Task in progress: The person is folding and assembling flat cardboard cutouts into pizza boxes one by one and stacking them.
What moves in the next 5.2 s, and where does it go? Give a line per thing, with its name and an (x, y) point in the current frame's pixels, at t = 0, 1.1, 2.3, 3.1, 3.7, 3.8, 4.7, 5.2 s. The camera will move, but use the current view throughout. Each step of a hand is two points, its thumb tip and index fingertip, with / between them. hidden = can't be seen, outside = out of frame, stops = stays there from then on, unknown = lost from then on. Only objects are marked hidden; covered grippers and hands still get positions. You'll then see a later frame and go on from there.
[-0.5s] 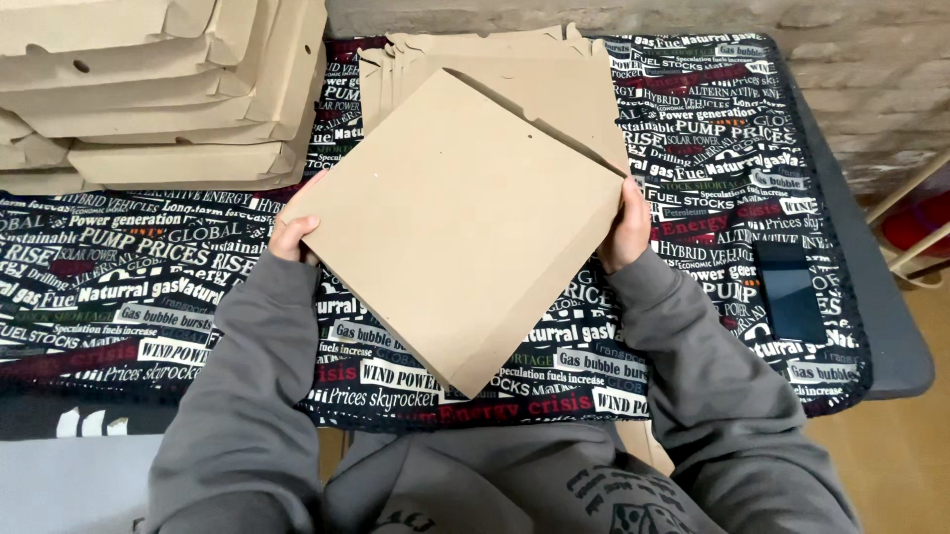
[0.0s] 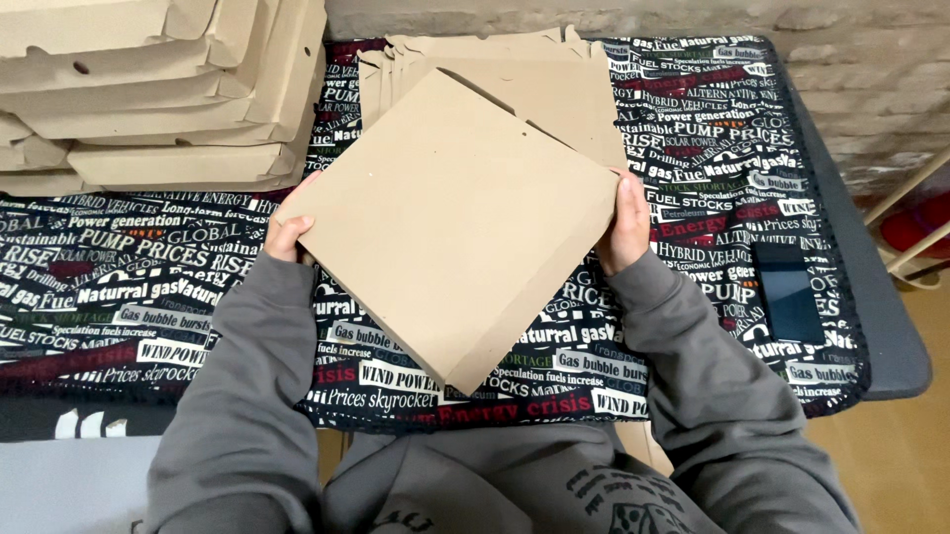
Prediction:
closed cardboard pizza box: (450, 225) (411, 147) outside outside outside (80, 18) stops
cardboard pizza box cutout: (527, 86) (527, 86) (527, 86) (527, 86) (527, 86) (527, 86) (527, 86) (529, 154)
left hand: (311, 226)/(317, 175) (237, 226)/(195, 110) outside outside outside outside (415, 236)/(415, 210) (416, 230)/(411, 214)
right hand: (624, 179)/(606, 165) (593, 54)/(583, 26) outside (186, 30)/outside (159, 28)/outside (196, 33)/outside (544, 241)/(534, 232) (544, 240)/(537, 233)

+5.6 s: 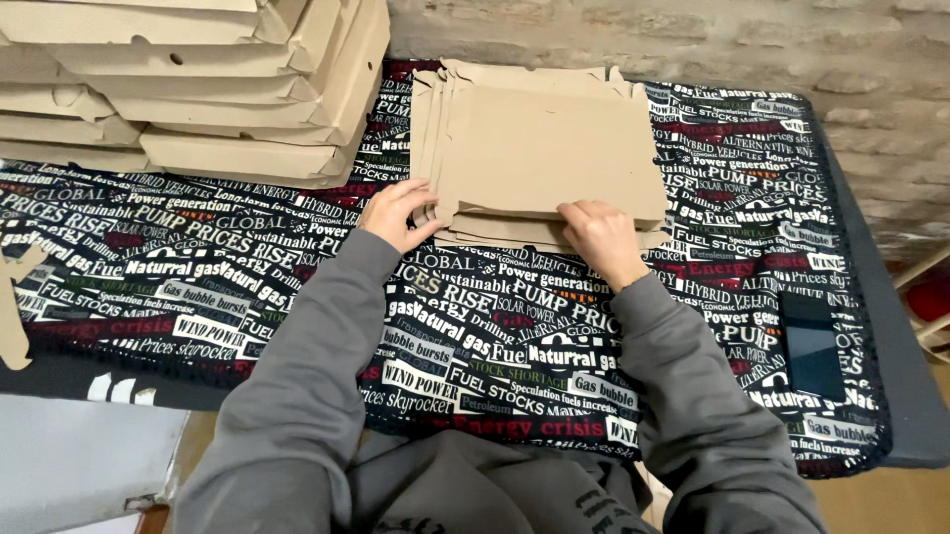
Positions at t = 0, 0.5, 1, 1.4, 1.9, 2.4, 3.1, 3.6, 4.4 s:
cardboard pizza box cutout: (552, 154) (539, 159) (542, 160) (538, 155) (571, 171) (575, 212) (576, 207) (573, 202) (535, 94)
left hand: (439, 221)/(436, 200) (450, 213)/(451, 210) (465, 229)/(461, 205) (454, 220)/(453, 213) (433, 221)/(431, 210) (441, 232)/(441, 220) (439, 229)/(438, 216) (442, 230)/(442, 218) (479, 216)/(478, 212)
right hand: (569, 227)/(560, 214) (559, 231)/(547, 218) (547, 233)/(535, 227) (551, 232)/(548, 221) (714, 156)/(712, 154) (756, 166)/(730, 148) (750, 167)/(728, 147) (753, 165)/(723, 150) (583, 189)/(579, 189)

